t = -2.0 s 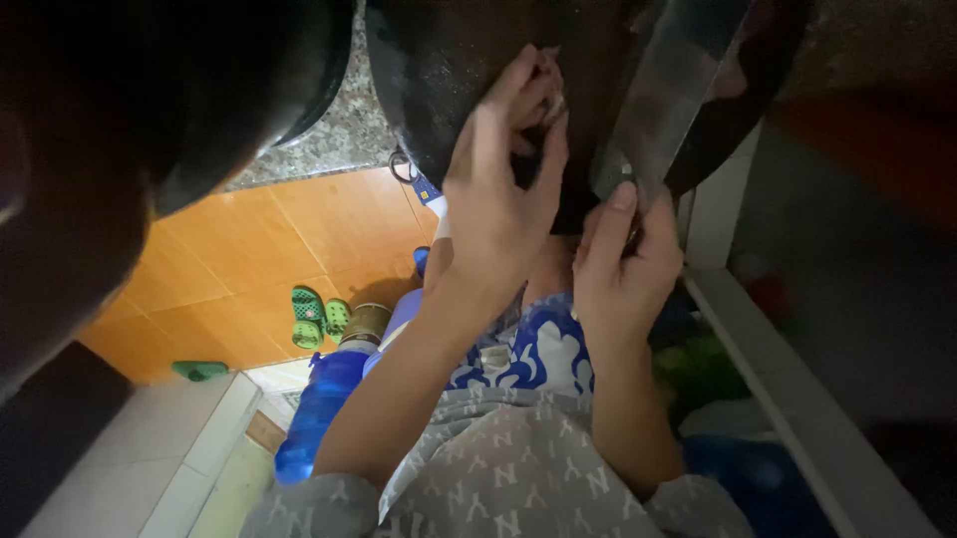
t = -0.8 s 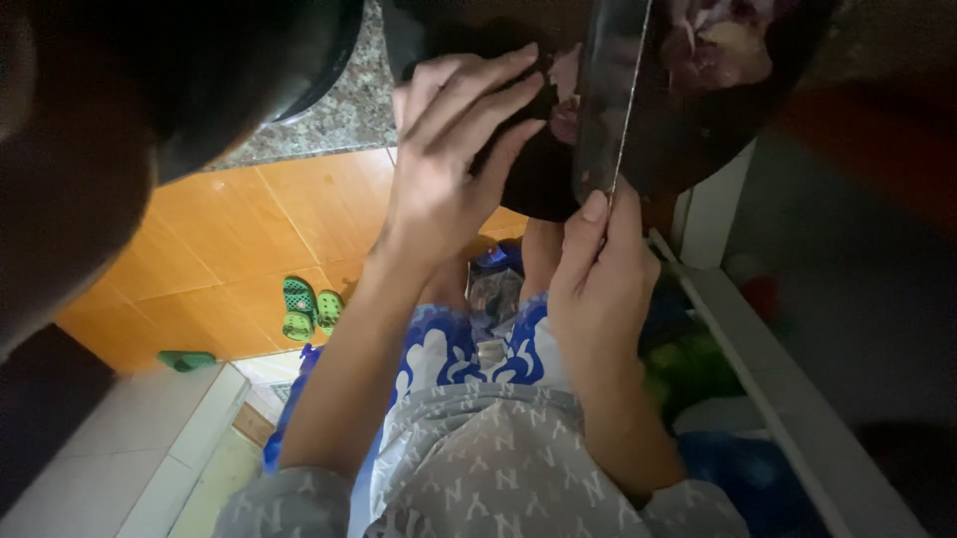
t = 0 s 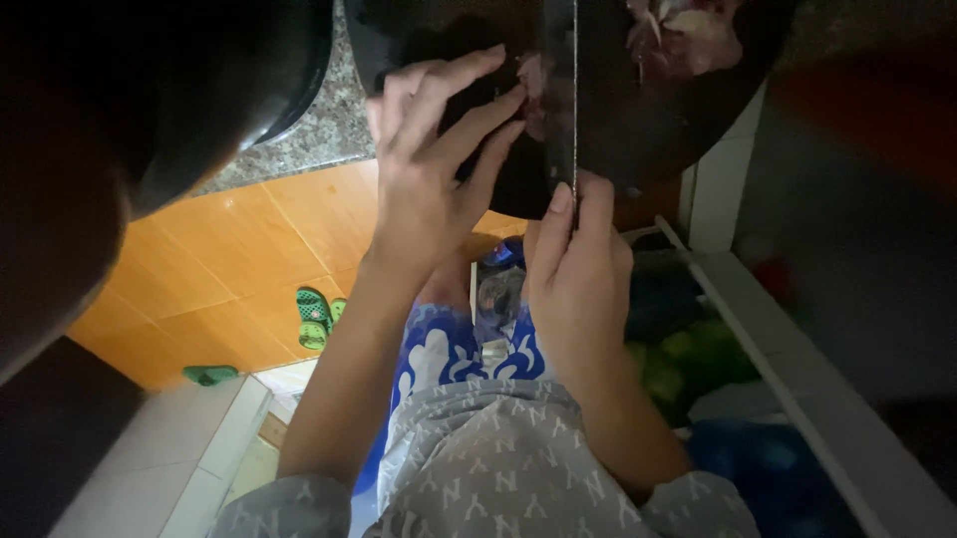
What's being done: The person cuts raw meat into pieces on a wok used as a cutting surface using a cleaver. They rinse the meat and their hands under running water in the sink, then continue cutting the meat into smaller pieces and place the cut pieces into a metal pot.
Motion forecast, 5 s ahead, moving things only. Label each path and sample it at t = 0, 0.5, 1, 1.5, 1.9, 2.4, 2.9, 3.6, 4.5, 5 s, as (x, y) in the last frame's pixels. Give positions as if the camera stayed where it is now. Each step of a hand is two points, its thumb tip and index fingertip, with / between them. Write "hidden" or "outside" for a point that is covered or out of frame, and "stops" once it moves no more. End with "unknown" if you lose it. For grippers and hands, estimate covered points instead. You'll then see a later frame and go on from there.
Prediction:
steel cleaver: (562, 97) (552, 90) (554, 81) (547, 76) (549, 100) (541, 120) (549, 105) (521, 48) (508, 83) (521, 96)
small piece of raw red meat: (534, 94) (537, 90) (537, 86) (532, 79) (524, 92) (503, 102) (520, 90) (539, 41) (502, 112) (503, 136)
left hand: (514, 127)/(515, 94) (517, 122)/(518, 83) (512, 129)/(527, 102) (510, 131)/(517, 107) (506, 128)/(507, 113) (500, 139)/(497, 118) (509, 123)/(495, 96) (512, 111)/(514, 95) (471, 112)/(468, 88) (463, 119)/(465, 100)
right hand: (556, 192)/(556, 183) (549, 185)/(560, 177) (541, 181)/(561, 165) (531, 166)/(548, 155) (533, 187)/(547, 181) (522, 200)/(537, 198) (544, 223)/(561, 215) (531, 171)/(550, 160) (509, 178)/(533, 154) (531, 210)/(557, 179)

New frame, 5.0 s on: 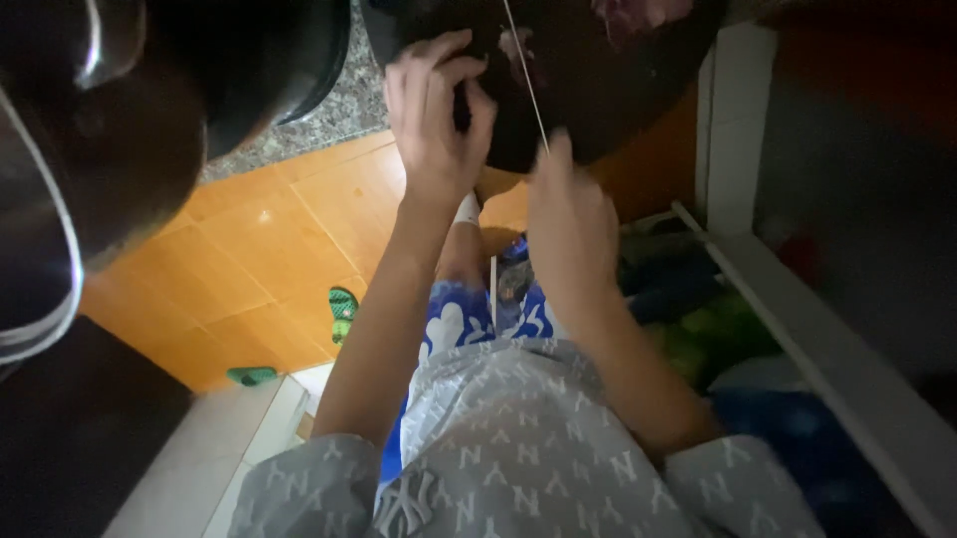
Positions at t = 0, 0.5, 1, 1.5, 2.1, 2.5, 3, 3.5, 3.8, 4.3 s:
steel cleaver: (523, 63) (511, 48) (484, 36) outside outside (503, 74) (527, 21) (556, 21) (526, 33) (488, 11)
small piece of raw red meat: (516, 52) (516, 52) (516, 52) (516, 52) (516, 52) (491, 50) (503, 39) (500, 17) (493, 22) (485, 26)
left hand: (473, 84)/(473, 62) (463, 89)/(467, 57) (453, 94)/(453, 39) (462, 89)/(439, 33) (462, 90)/(448, 41) (488, 88)/(462, 21) (496, 86)/(478, 24) (474, 77)/(472, 44) stops
right hand: (539, 166)/(560, 137) (526, 126)/(543, 104) (514, 146)/(532, 115) (478, 99)/(495, 81) (498, 94)/(519, 56) (540, 180)/(550, 182) (551, 122)/(555, 130) (570, 122)/(567, 132) (533, 130)/(539, 141) (494, 106)/(513, 107)

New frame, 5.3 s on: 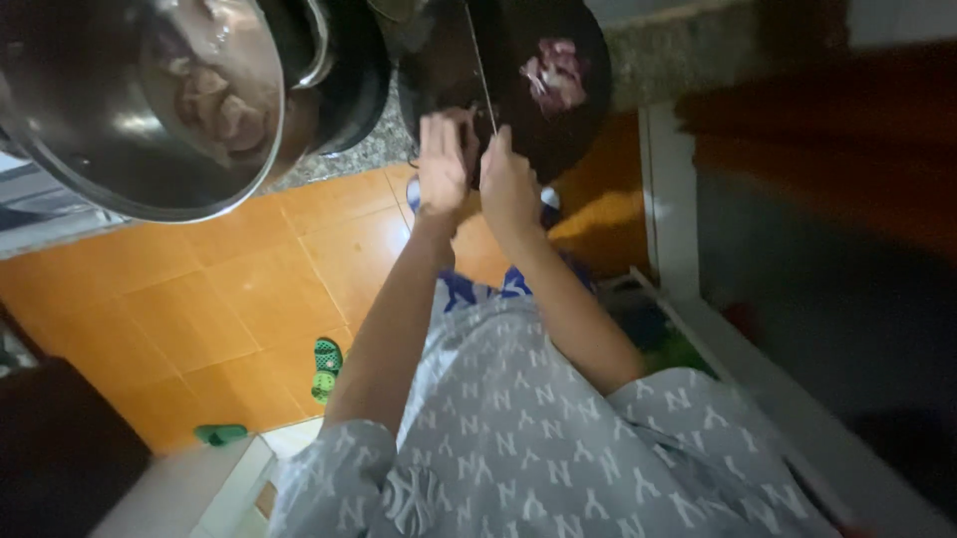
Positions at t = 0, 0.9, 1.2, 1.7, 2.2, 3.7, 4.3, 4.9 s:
steel cleaver: (480, 72) (594, 62) (619, 40) (674, 28) (621, 35) (613, 43) (621, 17) (568, 26)
pile of cut raw red meat: (555, 75) (555, 75) (555, 75) (524, 118) (535, 112) (485, 58) outside outside
left hand: (466, 138)/(462, 119) (490, 134)/(487, 116) (488, 144)/(478, 123) (569, 123)/(509, 87) (559, 127)/(558, 98) (469, 18)/(493, 34) (433, 44)/(423, 28) (479, 162)/(478, 134)
right hand: (490, 152)/(504, 137) (595, 137)/(593, 137) (629, 104)/(630, 127) (661, 93)/(649, 111) (621, 102)/(613, 119) (602, 109)/(588, 122) (608, 92)/(594, 107) (573, 94)/(561, 110)

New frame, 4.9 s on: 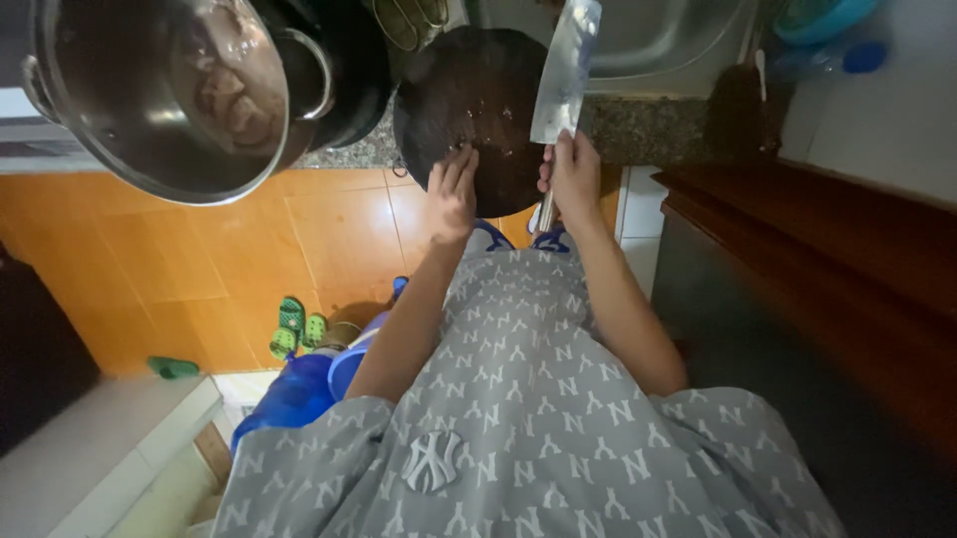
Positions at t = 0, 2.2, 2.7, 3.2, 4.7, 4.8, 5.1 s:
steel cleaver: (565, 78) outside stops
pile of cut raw red meat: outside outside outside outside outside outside (460, 13)
left hand: (468, 176)/(472, 150) outside outside outside outside outside outside
right hand: (563, 132)/(551, 145) outside outside outside outside outside outside

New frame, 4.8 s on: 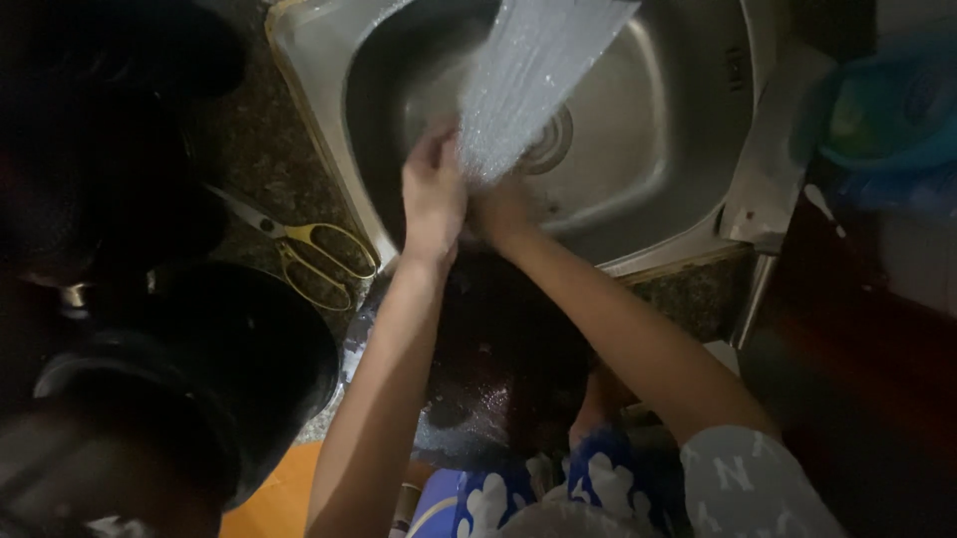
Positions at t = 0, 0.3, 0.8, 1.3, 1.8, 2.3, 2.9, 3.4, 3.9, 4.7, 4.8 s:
pile of cut raw red meat: (474, 200) (485, 215) (490, 216) (490, 226) (489, 224) (479, 215) (465, 174) (462, 175) (473, 163) (510, 257) (510, 257)
left hand: (451, 143)/(454, 123) (470, 176)/(477, 162) (462, 188)/(458, 147) (465, 207)/(471, 182) (466, 213)/(464, 192) (444, 141)/(443, 135) (433, 123)/(464, 114) (460, 122)/(487, 96) (444, 146)/(472, 122) (446, 418)/(435, 399) (381, 485)/(372, 468)
right hand: (490, 168)/(515, 148) (492, 147)/(523, 105) (488, 163)/(510, 130) (505, 157)/(550, 106) (510, 153)/(525, 108) (479, 168)/(479, 145) (485, 155)/(488, 117) (485, 96)/(494, 67) (610, 80)/(621, 63) (546, 381)/(564, 373) (526, 415)/(543, 402)

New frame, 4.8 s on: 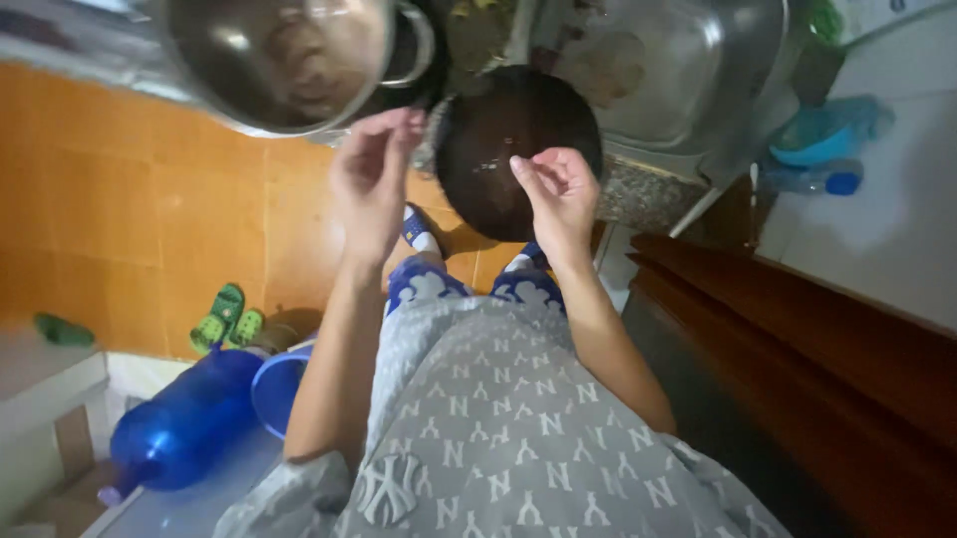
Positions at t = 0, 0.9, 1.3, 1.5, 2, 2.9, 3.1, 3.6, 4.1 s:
pale stringy piece of meat: hidden (375, 105) (368, 137) (334, 151) (317, 131) (394, 142) (423, 146) (490, 153) (486, 136)
left hand: (414, 135)/(413, 120) (257, 175)/(265, 149) (264, 169)/(266, 148) (260, 163)/(258, 130) (345, 179)/(353, 157) (329, 128)/(350, 113) (366, 115)/(388, 105) (459, 120)/(469, 122) (458, 132)/(452, 103)
right hand: (520, 163)/(536, 161) (362, 144)/(340, 107) (364, 146)/(364, 119) (332, 138)/(329, 121) (328, 105)/(311, 94) (472, 134)/(471, 127) (492, 142)/(492, 128) (528, 147)/(530, 130) (555, 160)/(572, 145)

